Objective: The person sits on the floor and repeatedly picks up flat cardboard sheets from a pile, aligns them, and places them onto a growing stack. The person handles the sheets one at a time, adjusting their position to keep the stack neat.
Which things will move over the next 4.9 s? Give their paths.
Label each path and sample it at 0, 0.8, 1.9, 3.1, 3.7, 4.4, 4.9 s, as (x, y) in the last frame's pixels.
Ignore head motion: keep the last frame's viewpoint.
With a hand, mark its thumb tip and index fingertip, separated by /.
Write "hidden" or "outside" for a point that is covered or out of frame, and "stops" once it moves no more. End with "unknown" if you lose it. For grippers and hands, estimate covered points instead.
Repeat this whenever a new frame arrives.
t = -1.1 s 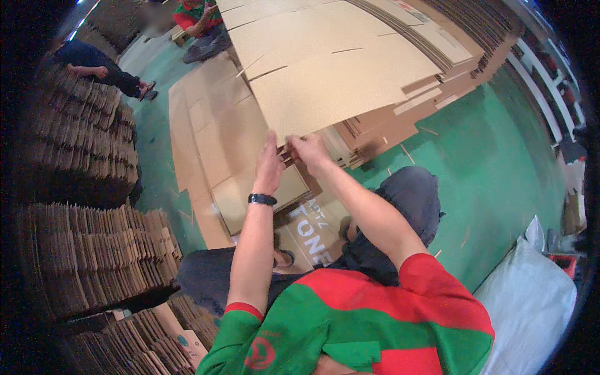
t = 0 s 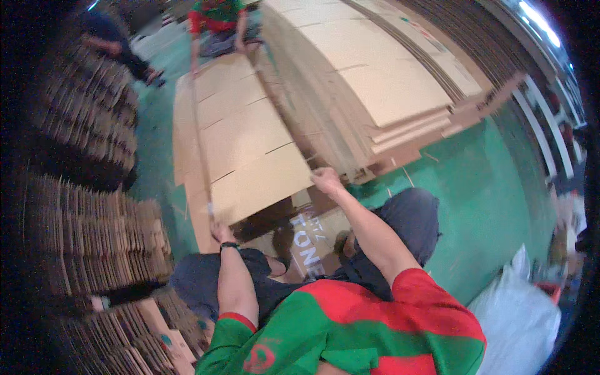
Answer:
flat slotted cardboard sheet: (354, 45) (364, 50) (340, 78) (241, 130) (243, 138) (251, 135) (251, 135)
flat slotted cardboard sheet: hidden hidden hidden (357, 49) (357, 49) (362, 48) (351, 62)
left hand: (219, 220)/(217, 220) (246, 216)/(237, 216) (291, 158)/(285, 154) (226, 220)/(225, 217) (218, 223)/(220, 223) (274, 201)/(270, 196) (303, 138)/(304, 137)
right hand: (313, 171)/(314, 171) (386, 114)/(389, 117) (318, 155)/(315, 161) (300, 181)/(300, 188) (302, 173)/(301, 181) (389, 105)/(387, 109) (356, 131)/(357, 133)

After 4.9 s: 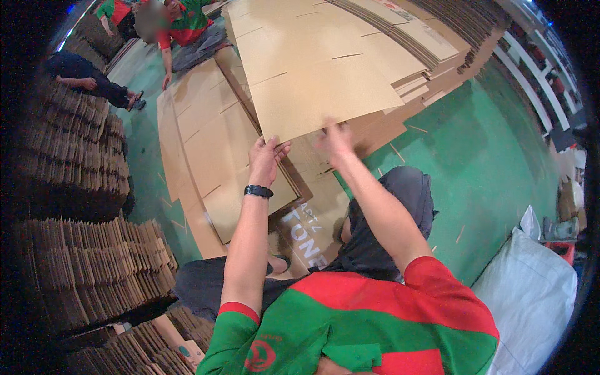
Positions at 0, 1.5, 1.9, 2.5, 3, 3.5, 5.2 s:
flat slotted cardboard sheet: (305, 49) (208, 146) (223, 151) (221, 151) (207, 157) (207, 157) hidden
flat slotted cardboard sheet: hidden (307, 32) (307, 32) (345, 57) (310, 36) (286, 73) (223, 149)
left hand: (273, 135)/(275, 133) (210, 232)/(210, 228) (229, 244)/(220, 241) (228, 227)/(230, 227) (249, 175)/(251, 172) (247, 169)/(249, 167) (238, 243)/(237, 238)
right hand: (326, 117)/(330, 118) (279, 180)/(280, 185) (290, 158)/(291, 161) (354, 95)/(361, 102) (316, 105)/(317, 115) (370, 130)/(364, 130) (288, 175)/(296, 164)

